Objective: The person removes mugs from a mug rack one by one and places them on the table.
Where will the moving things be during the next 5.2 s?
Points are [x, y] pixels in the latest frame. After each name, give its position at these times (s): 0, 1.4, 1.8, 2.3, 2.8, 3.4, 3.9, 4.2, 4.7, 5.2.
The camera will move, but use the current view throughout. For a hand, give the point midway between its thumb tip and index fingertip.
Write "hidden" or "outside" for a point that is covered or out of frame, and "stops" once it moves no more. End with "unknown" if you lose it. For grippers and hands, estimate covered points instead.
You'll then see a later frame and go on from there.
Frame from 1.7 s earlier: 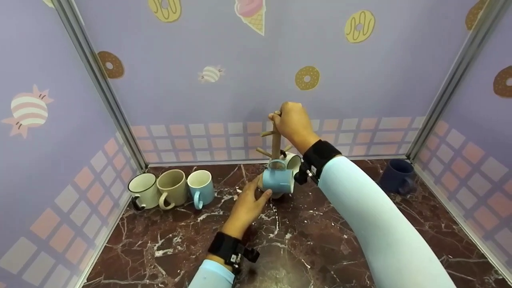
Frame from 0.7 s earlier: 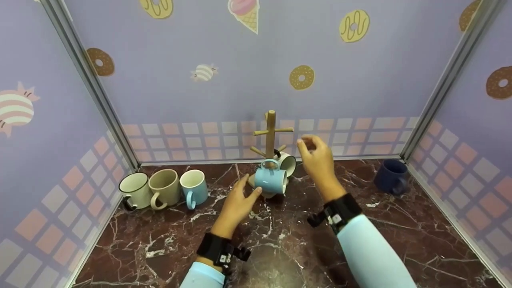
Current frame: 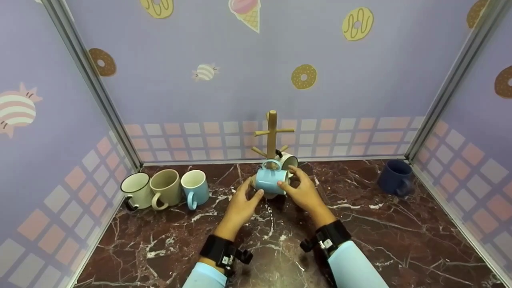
light blue mug: [272, 180] [278, 181] [283, 181] [284, 178] [278, 183] [276, 177] [278, 180] [277, 180] [276, 176] [276, 173]
left hand: [254, 180] [264, 184] [267, 185] [274, 185] [270, 183] [270, 179] [273, 182] [269, 178] [262, 173] [259, 169]
right hand: [281, 170] [282, 174] [287, 171] [290, 165] [283, 167] [296, 156] [292, 159] [293, 169] [298, 176] [296, 176]

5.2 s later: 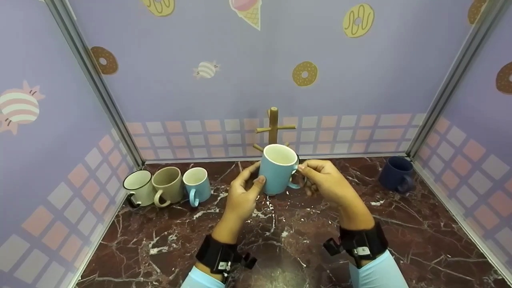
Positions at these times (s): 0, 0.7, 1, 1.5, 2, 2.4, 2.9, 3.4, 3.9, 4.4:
light blue mug: [278, 169] [322, 154] [348, 157] [368, 168] [370, 173] stops
left hand: [260, 166] [283, 184] [296, 197] [305, 210] [313, 217] [312, 218] [312, 219] [311, 218] [304, 212] [281, 189]
right hand: [297, 172] [333, 158] [356, 162] [373, 171] [373, 175] [372, 178] [374, 180] [375, 181] [387, 173] [374, 155]

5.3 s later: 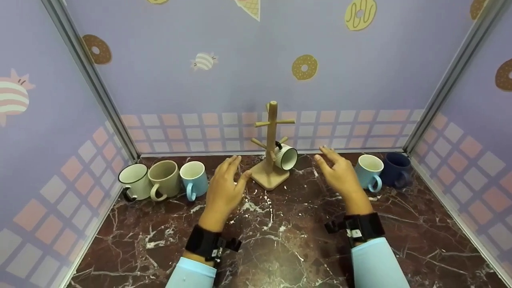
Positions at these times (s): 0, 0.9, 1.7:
right hand: [315, 148] [302, 142] [269, 97]

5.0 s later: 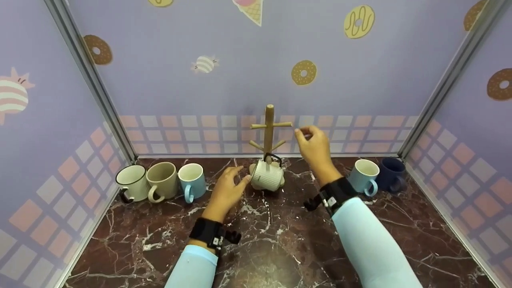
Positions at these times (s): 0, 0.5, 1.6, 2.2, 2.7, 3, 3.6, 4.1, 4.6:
white mug with black rim and handle: [267, 175] [267, 176] [261, 175] [256, 177] [261, 183] [264, 184] [306, 171] [334, 170] [339, 174]
left hand: [244, 167] [250, 164] [246, 167] [254, 172] [261, 180] [264, 179] [280, 181] [298, 203] [304, 210]
right hand: [293, 128] [277, 162] [269, 170] [269, 174] [276, 180] [280, 184] [321, 170] [343, 172] [345, 178]

